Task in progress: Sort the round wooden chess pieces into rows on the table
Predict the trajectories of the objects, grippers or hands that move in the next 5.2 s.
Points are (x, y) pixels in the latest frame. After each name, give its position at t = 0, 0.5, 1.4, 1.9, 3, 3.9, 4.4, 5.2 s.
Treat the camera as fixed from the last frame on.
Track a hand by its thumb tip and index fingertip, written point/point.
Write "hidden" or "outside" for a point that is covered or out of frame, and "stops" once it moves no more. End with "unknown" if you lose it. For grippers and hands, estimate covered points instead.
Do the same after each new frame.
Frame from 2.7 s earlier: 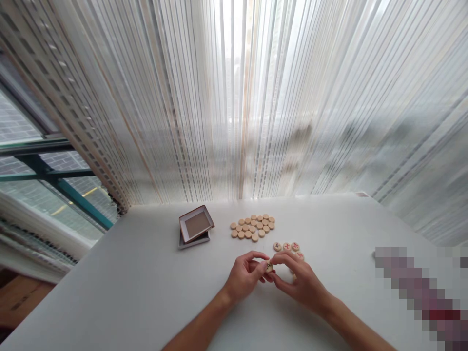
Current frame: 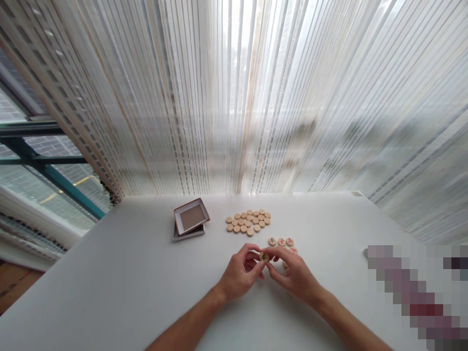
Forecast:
left hand: (266, 261)/(262, 253) (263, 258)/(259, 258) (268, 265)/(265, 257) (267, 265)/(265, 256) (258, 258)/(258, 258) (263, 269)/(262, 259) (262, 271)/(262, 259) (257, 269)/(259, 262)
right hand: (271, 263)/(264, 253) (268, 268)/(261, 261) (269, 262)/(267, 258) (271, 259)/(266, 259) (262, 267)/(258, 262) (262, 262)/(265, 263) (265, 258)/(262, 258) (294, 226)/(291, 224)

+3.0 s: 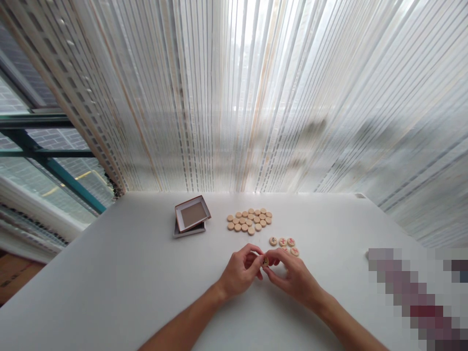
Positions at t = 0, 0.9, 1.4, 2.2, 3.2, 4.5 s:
round wooden chess piece with black character: (265, 261) (267, 263) (268, 262) (265, 263) (270, 258) (276, 250)
left hand: (266, 258)/(265, 258) (271, 269)/(269, 259) (269, 271)/(269, 258) (264, 269)/(265, 262) (267, 267)/(275, 264) (270, 275)/(281, 254)
right hand: (269, 267)/(265, 262) (270, 261)/(272, 263) (272, 258)/(269, 258) (301, 226)/(298, 225) stops

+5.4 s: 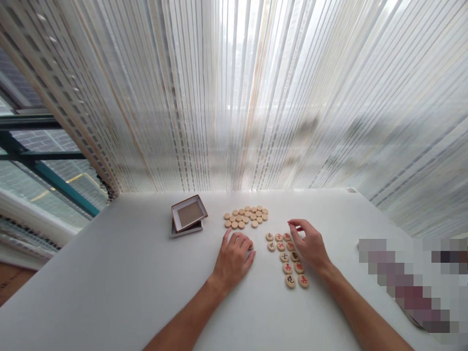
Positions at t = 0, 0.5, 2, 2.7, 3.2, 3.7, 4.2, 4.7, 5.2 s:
round wooden chess piece with black character: (255, 246) (259, 257) (261, 252) (259, 251) (259, 251) (257, 251) (259, 251) (260, 257) (261, 256)
left hand: (253, 250)/(254, 249) (257, 262)/(262, 260) (259, 253)/(258, 250) (258, 253)/(259, 247) (259, 255)/(255, 248) (258, 254)/(255, 247) (260, 258)/(259, 249) (264, 265)/(264, 254) (262, 263)/(262, 252)
right hand: (291, 226)/(289, 223) (275, 248)/(268, 247) (267, 258)/(259, 249) (265, 256)/(260, 250) (264, 257)/(257, 246) (265, 256)/(255, 245) (264, 254)/(263, 253) stops

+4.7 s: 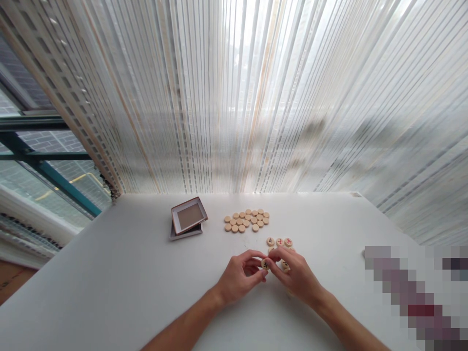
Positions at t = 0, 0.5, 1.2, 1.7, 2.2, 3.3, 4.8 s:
left hand: (269, 272)/(269, 261) (268, 270)/(266, 258) (265, 267)/(263, 257) (260, 257)/(262, 256) (264, 266)/(263, 255) (267, 270)/(268, 260) (262, 262)/(263, 255)

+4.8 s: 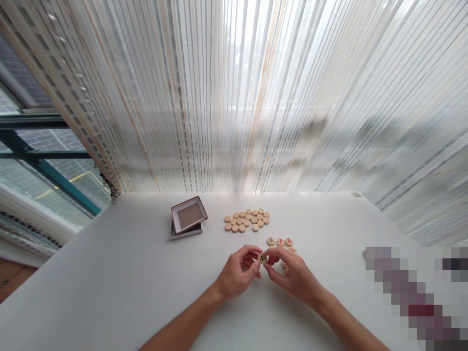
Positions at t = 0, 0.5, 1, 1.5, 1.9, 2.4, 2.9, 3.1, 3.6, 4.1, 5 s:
round wooden chess piece with black character: (263, 258) (265, 261) (268, 266) (269, 279) (269, 275) (270, 270) (274, 265) stops
round wooden chess piece with black character: (227, 227) (227, 227) (227, 227) (227, 227) (227, 227) (227, 227) (227, 227) (227, 227) hidden hidden (259, 258)
left hand: (263, 261)/(264, 254) (269, 270)/(268, 259) (267, 274)/(269, 263) (267, 286)/(272, 276) (268, 282)/(274, 274) (269, 273)/(274, 275) (272, 274)/(279, 268) (272, 274)/(280, 268) (242, 239)/(244, 228) (232, 237)/(234, 225) (261, 261)/(263, 254)
right hand: (269, 265)/(265, 259) (269, 264)/(269, 262) (281, 247)/(278, 249) (288, 238)/(286, 238) (288, 237)/(287, 238) (297, 226)/(297, 227) (294, 226)/(294, 228) (294, 227)/(294, 228) (293, 227)/(294, 228) (294, 226)/(293, 229) (269, 267)/(260, 261)

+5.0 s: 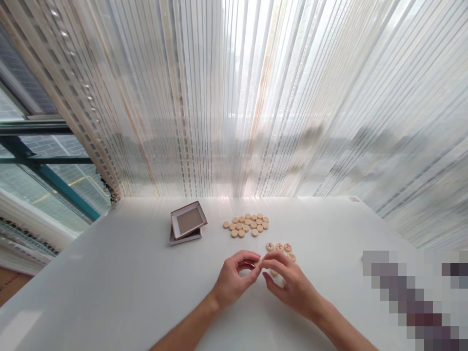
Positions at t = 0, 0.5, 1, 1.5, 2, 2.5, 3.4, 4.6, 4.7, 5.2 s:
round wooden chess piece with black character: (258, 264) (260, 265) (261, 268) (261, 267) (263, 267) (260, 263) (254, 255) stops
left hand: (261, 267)/(262, 261) (264, 272)/(265, 263) (265, 272)/(262, 266) (263, 268)/(262, 266) (263, 268)/(262, 264) (260, 264)/(259, 260) (256, 253)/(254, 252) (260, 261)/(261, 250) stops
right hand: (269, 274)/(259, 268) (269, 272)/(261, 269) (268, 271)/(262, 269) (265, 275)/(261, 269) (265, 273)/(262, 268) (268, 270)/(258, 258) (289, 245)/(284, 242) (261, 254)/(259, 258) (262, 256)/(260, 259) (261, 263)/(261, 261)

